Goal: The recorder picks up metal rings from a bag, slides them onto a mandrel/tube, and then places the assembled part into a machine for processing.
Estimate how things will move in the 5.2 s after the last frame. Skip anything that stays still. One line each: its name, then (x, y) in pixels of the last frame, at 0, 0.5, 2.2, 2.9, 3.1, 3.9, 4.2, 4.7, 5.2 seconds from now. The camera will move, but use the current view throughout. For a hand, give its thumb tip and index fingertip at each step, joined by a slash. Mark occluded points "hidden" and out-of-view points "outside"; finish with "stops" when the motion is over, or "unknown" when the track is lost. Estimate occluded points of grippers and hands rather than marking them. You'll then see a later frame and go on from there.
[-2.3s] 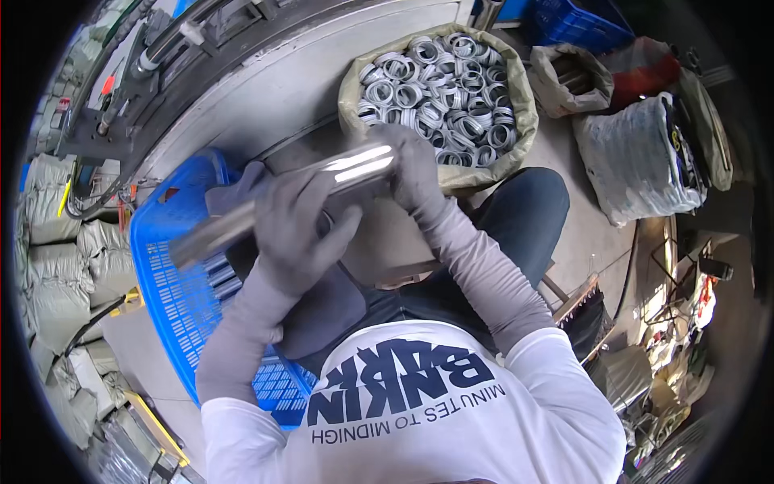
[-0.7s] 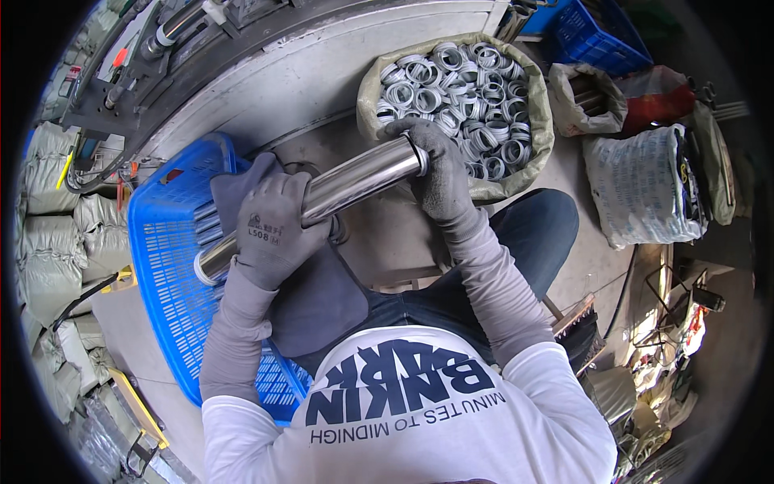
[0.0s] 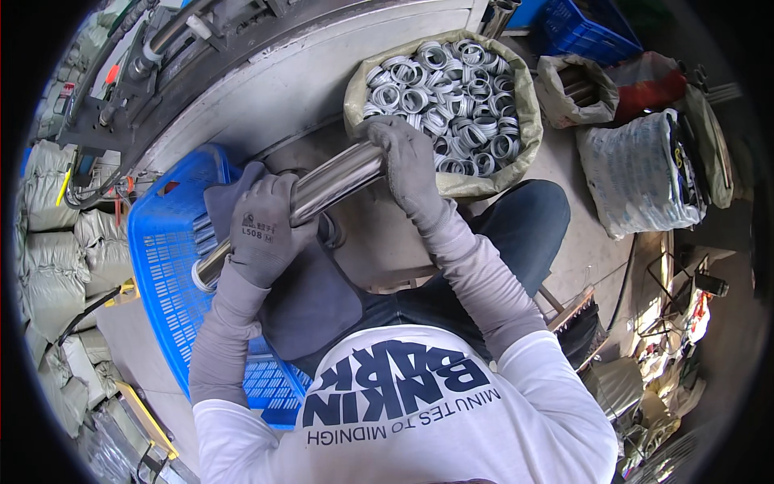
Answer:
shiny steel tube: (294, 202) (272, 202) hidden hidden hidden (180, 30) stops
shiny steel tube: hidden hidden hidden (272, 328) (265, 310) (284, 215) (291, 212) (286, 214) (225, 91)
light grey ring: (202, 277) (191, 287) hidden hidden hidden (151, 54) stops
light grey ring: (381, 155) (362, 135) hidden hidden hidden hidden hidden hidden hidden
light grey ring: hidden hidden hidden (447, 117) (409, 137) (392, 169) (394, 169) (391, 146) (386, 117)
left hand: (303, 216)/(296, 180) (281, 221)/(267, 180) (239, 283)/(230, 272) (300, 318)/(295, 306) (277, 307)/(270, 296) (321, 218)/(317, 177) (331, 216)/(323, 183) (339, 216)/(334, 178) (223, 105)/(223, 73)
right hand: (384, 128)/(362, 133) (482, 156)/(475, 147) (464, 120)/(455, 102) (446, 133)/(434, 118) (420, 133)/(403, 119) (377, 171)/(369, 143) (391, 158)/(376, 145) (385, 156)/(371, 150) (409, 99)/(408, 86)

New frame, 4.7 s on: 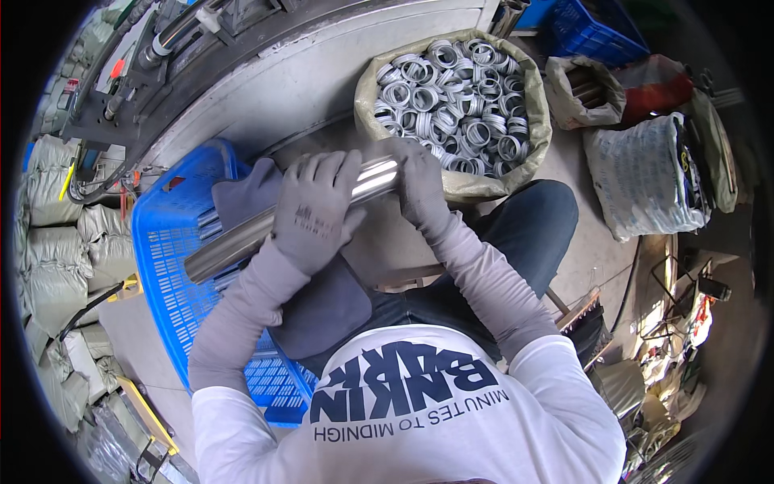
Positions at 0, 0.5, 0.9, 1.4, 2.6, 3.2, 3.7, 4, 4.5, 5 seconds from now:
shiny steel tube: (294, 212) (220, 88) (247, 163) (275, 206) (293, 207) (308, 209) (303, 205) (301, 203) (298, 206) (269, 211)
light grey ring: (393, 143) (386, 114) (160, 255) (180, 279) (196, 273) (207, 272) (202, 276) (200, 271) (199, 282) (184, 285)
light grey ring: hidden hidden hidden (444, 128) (423, 150) (416, 125) (409, 153) (409, 158) (393, 152) (385, 147)
left hand: (348, 214)/(344, 176) (231, 100)/(230, 67) (276, 187)/(259, 134) (313, 214)/(304, 168) (322, 224)/(311, 173) (320, 224)/(312, 175) (318, 219)/(311, 168) (322, 219)/(315, 171) (303, 226)/(300, 177) (292, 227)/(279, 183)
right hand: (395, 154)/(380, 148) (418, 97)/(418, 83) (386, 106)/(375, 84) (435, 121)/(420, 107) (393, 168)/(399, 125) (418, 127)/(422, 106) (392, 155)/(383, 131) (396, 147)/(384, 137) (396, 129)/(386, 123) (451, 124)/(455, 114)

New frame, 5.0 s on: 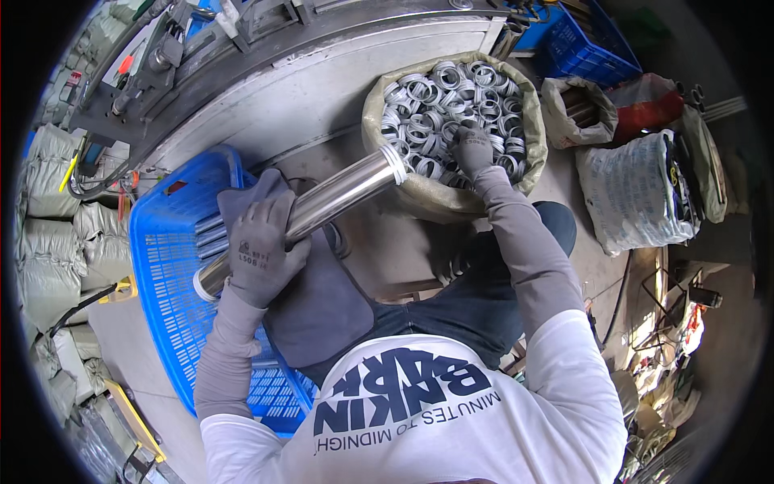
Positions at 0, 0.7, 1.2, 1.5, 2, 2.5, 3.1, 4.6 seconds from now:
shiny steel tube: (294, 218) outside outside hidden hidden hidden (208, 28) (208, 28)
shiny steel tube: hidden hidden hidden hidden (260, 322) (256, 302) (299, 229) (291, 135)
light grey ring: (204, 286) (146, 57) (169, 51) hidden hidden hidden (174, 50) (174, 50)
light grey ring: (394, 165) outside outside hidden hidden hidden hidden hidden
light grey ring: hidden hidden (447, 147) (465, 148) (464, 161) (421, 170) (412, 179) (431, 162)
left hand: (301, 237)/(291, 194) outside (254, 20)/outside (210, 229)/(202, 215) (290, 316)/(287, 310) (266, 300)/(256, 291) (322, 237)/(323, 191) (294, 150)/(293, 115)
right hand: (451, 144)/(454, 135) (438, 154)/(443, 142) (454, 134)/(436, 126) (466, 148)/(454, 124) (455, 170)/(450, 145) (429, 156)/(414, 148) (408, 164)/(394, 162) (416, 145)/(408, 139)

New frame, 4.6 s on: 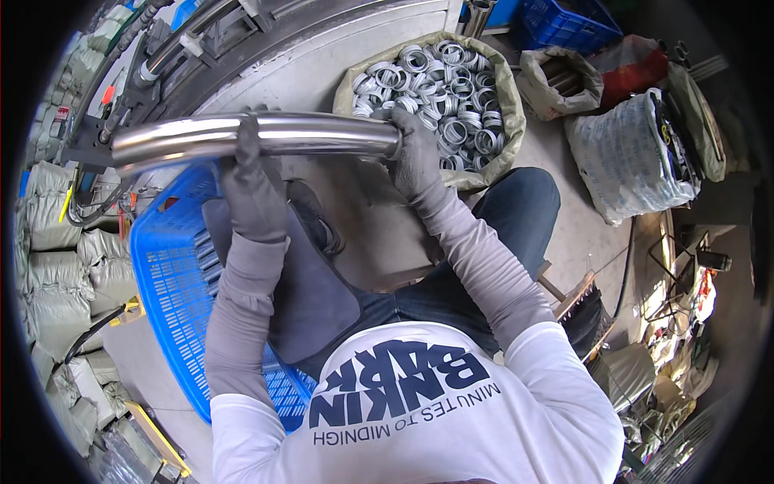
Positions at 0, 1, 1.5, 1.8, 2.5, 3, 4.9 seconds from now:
shiny steel tube: (258, 134) (273, 204) (281, 204) (292, 206) (300, 203) (283, 215) hidden
light grey ring: (398, 142) (197, 287) (198, 279) (200, 274) (206, 269) (196, 289) hidden
light grey ring: hidden hidden hidden (406, 139) (398, 153) (379, 156) hidden
left hand: (260, 147)/(256, 115) (289, 215)/(281, 181) (292, 221)/(279, 184) (304, 227)/(292, 184) (311, 225)/(301, 181) (287, 243)/(276, 196) (224, 247)/(210, 234)
right hand: (383, 127)/(376, 123) (447, 157)/(449, 139) (442, 135)/(442, 123) (392, 143)/(384, 118) (385, 140)/(375, 137) (415, 127)/(419, 120) (439, 104)/(452, 71)

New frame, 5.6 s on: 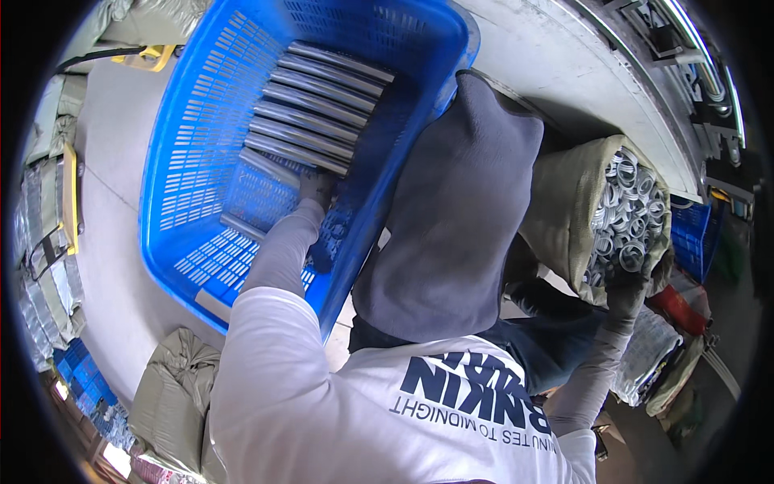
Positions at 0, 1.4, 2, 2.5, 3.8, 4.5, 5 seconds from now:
shiny steel tube: (284, 174) (545, 230) (542, 219) (702, 177) (573, 232) (562, 228) (554, 198)
light grey ring: (631, 258) (608, 268) (635, 266) (661, 264) (488, 246) (476, 229) (442, 247)
light grey ring: hidden hidden hidden hidden (623, 257) (624, 264) (622, 209)
left hand: (327, 191)/(329, 177) (559, 254)/(582, 225) (568, 262)/(602, 245) (686, 193)/(706, 171) (564, 251)/(595, 221) (551, 250)/(590, 218) (533, 220)/(575, 182)
right hand: (636, 264)/(634, 249) (626, 266)/(611, 238) (592, 234)/(587, 216) (630, 211)/(622, 196) (611, 246)/(636, 240) (634, 256)/(631, 242) (629, 230)/(628, 221)

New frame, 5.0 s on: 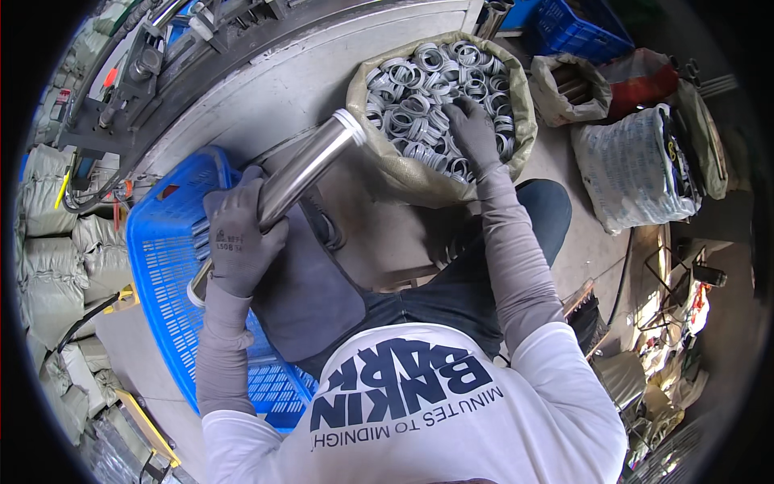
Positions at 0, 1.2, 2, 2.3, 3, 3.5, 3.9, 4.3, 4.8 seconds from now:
shiny steel tube: (266, 203) (261, 189) outside hidden hidden hidden hidden (187, 29) (187, 29)
shiny steel tube: hidden hidden hidden hidden (247, 296) (261, 278) (200, 229) (288, 224) (287, 227)
light grey ring: (197, 294) (183, 279) (138, 64) hidden hidden hidden hidden (155, 53) (155, 53)
light grey ring: (350, 127) (357, 119) outside hidden hidden hidden hidden hidden hidden
light grey ring: hidden (458, 112) (447, 122) (444, 123) (458, 130) (414, 143) (400, 158) (387, 174) hidden
left hand: (276, 225)/(264, 181) (277, 210)/(263, 165) (219, 5)/outside (222, 46)/(219, 16) (278, 284)/(276, 277) (263, 280)/(256, 274) (213, 244)/(193, 213) (337, 217)/(332, 186) (341, 219)/(335, 190)
right hand: (440, 108)/(447, 101) (490, 106)/(452, 79) (465, 104)/(433, 102) (463, 116)/(440, 102) (451, 141)/(448, 119) (403, 157)/(402, 132) (410, 131)/(379, 150) (380, 166)/(366, 152) (378, 162)/(359, 166)

